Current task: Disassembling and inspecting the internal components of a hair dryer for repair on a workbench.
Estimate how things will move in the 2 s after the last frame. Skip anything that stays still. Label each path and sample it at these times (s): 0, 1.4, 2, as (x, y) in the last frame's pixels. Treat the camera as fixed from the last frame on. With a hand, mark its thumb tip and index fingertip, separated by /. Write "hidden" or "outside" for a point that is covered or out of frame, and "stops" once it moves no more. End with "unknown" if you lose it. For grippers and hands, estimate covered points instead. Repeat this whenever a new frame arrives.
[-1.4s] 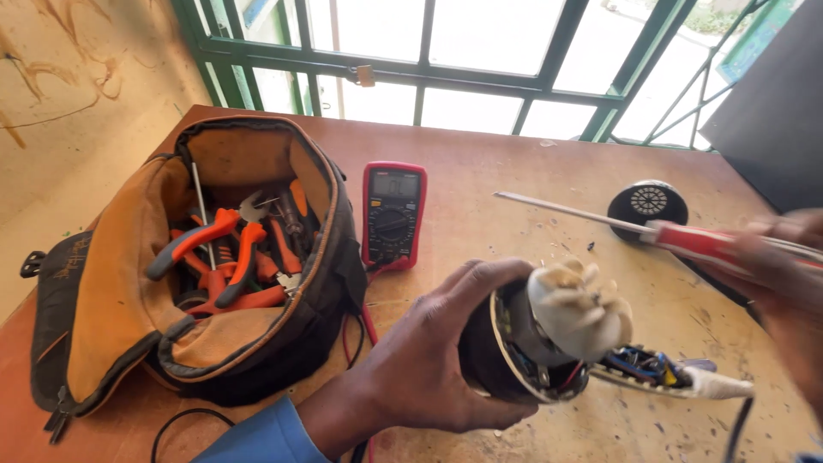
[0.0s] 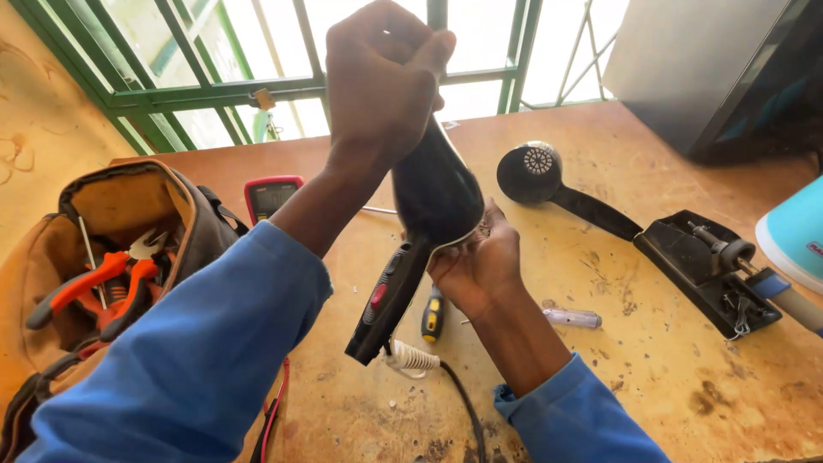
black hair dryer body with exposed fan: (431, 199) (365, 197) (358, 203)
left hand: (457, 35)/(440, 57) (290, 81)/(288, 94) (294, 113)/(312, 135)
right hand: (487, 202)/(449, 196) (438, 207)/(423, 195) (393, 239)/(398, 206)

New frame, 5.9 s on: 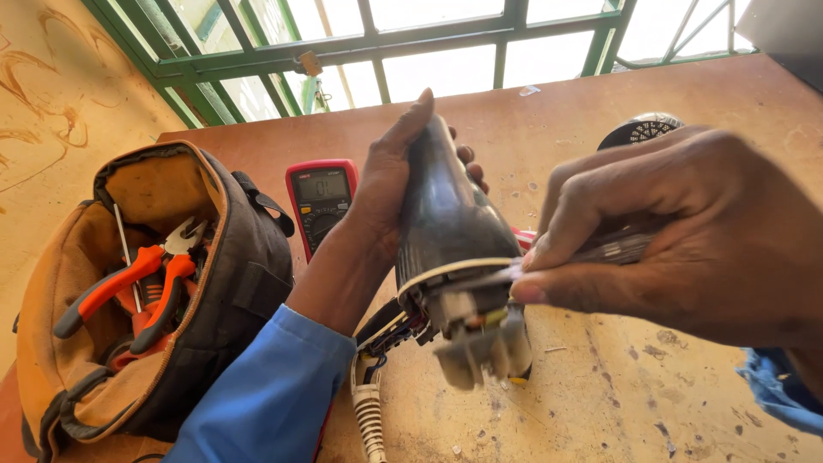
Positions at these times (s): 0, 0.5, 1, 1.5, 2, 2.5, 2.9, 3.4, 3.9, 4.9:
black hair dryer body with exposed fan: (450, 251) (451, 241) (451, 231) (455, 221) (460, 217) (490, 228) (473, 205) (477, 208) (480, 212) (479, 217)
clear tester screwdriver: hidden hidden hidden (462, 344) (492, 346) (536, 342) (608, 394) (599, 384) (593, 369) (564, 350)
left hand: (425, 96)/(452, 136) (415, 104)/(449, 149) (402, 96)/(417, 129) (395, 98)/(412, 136) (398, 96)/(421, 140) (445, 128)/(476, 161) (448, 99)/(420, 120) (442, 107)/(418, 127) (448, 114)/(421, 128) (447, 126)/(429, 154)

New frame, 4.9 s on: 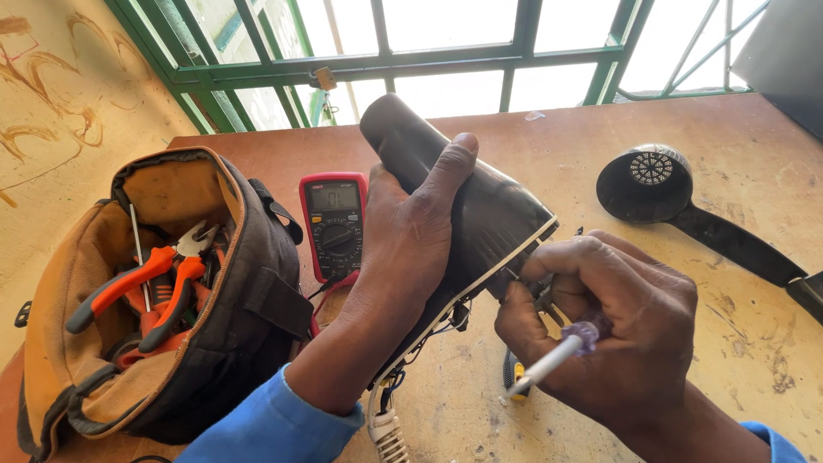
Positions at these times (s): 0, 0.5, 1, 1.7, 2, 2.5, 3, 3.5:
black hair dryer body with exposed fan: (486, 225) (477, 230) (472, 233) (459, 238) (468, 251) (463, 274) (462, 282) (477, 309)
clear tester screwdriver: (563, 350) (528, 327) (554, 304) (657, 208) (604, 240) (519, 276) stops
left hand: (462, 138)/(440, 165) (458, 151)/(437, 179) (447, 154)/(426, 181) (423, 164)/(431, 191) (430, 177)/(455, 202) (400, 195)/(482, 217) (409, 217)/(480, 227) (425, 260)/(487, 258)
right hand: (517, 278)/(528, 288) (501, 273)/(521, 277) (523, 275)/(538, 279) (628, 224)/(634, 252) (615, 254)/(622, 253) (503, 388)/(556, 272) (442, 324)/(477, 289) (450, 326)/(475, 295)

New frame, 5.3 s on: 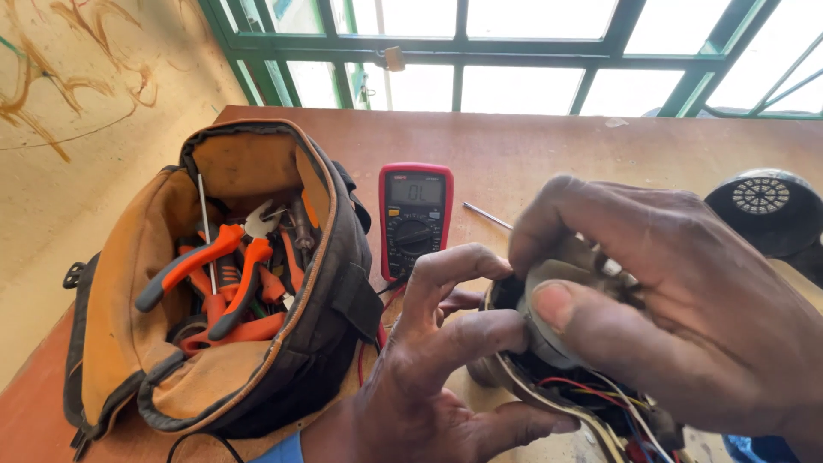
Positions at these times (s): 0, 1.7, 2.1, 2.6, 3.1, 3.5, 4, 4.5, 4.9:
black hair dryer body with exposed fan: (559, 341) (578, 335) (534, 339) (504, 333) (489, 338) (496, 353) (493, 350) (485, 361) (525, 349)
left hand: (568, 433)/(527, 328) (573, 422)/(523, 316) (547, 425)/(505, 301) (528, 410)/(485, 275) (517, 409)/(479, 268) (522, 418)/(488, 272) (521, 423)/(490, 276) (512, 435)/(479, 266) (542, 422)/(493, 256)

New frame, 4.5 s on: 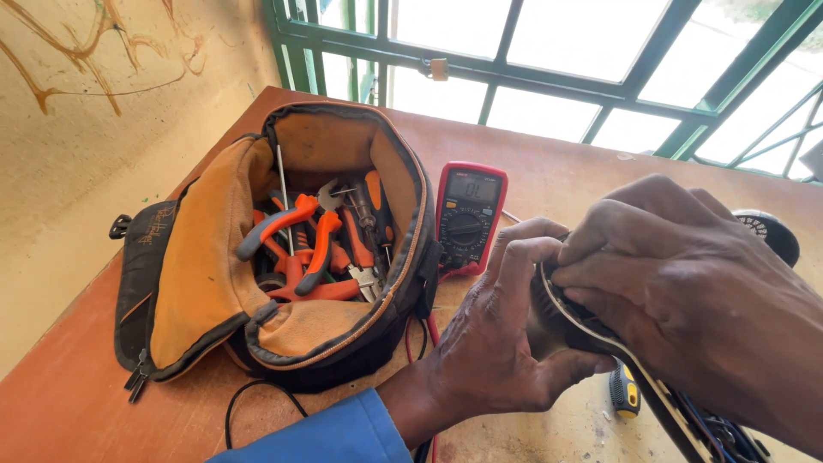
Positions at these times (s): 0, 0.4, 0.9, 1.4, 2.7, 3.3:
black hair dryer body with exposed fan: (579, 322) (608, 315) (632, 305) (629, 286) (638, 294) (623, 294)
long screwdriver with red and white handle: (512, 217) (512, 217) (512, 217) (643, 295) (672, 62) (672, 60)
left hand: (612, 374)/(568, 250) (624, 371)/(579, 242) (630, 356)/(585, 260) (628, 340)/(588, 222) (667, 351)/(648, 189) (645, 349)/(621, 218)
right hand: (573, 293)/(560, 297) (626, 302)/(579, 257) (721, 264)/(685, 242) (641, 319)/(630, 276) (676, 140)/(677, 129) (672, 150)/(687, 140)

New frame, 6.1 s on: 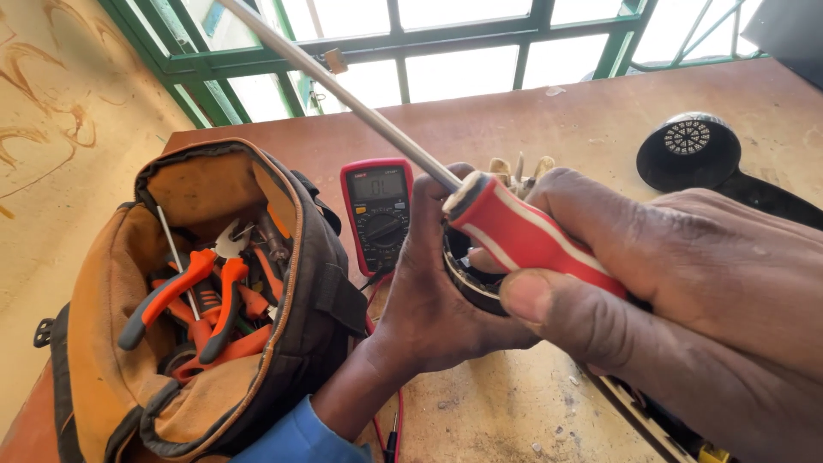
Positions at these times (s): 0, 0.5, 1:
black hair dryer body with exposed fan: (495, 277) (496, 219) (490, 253)
left hand: (553, 317)/(478, 185) (536, 310)/(471, 182) (547, 314)/(477, 188)

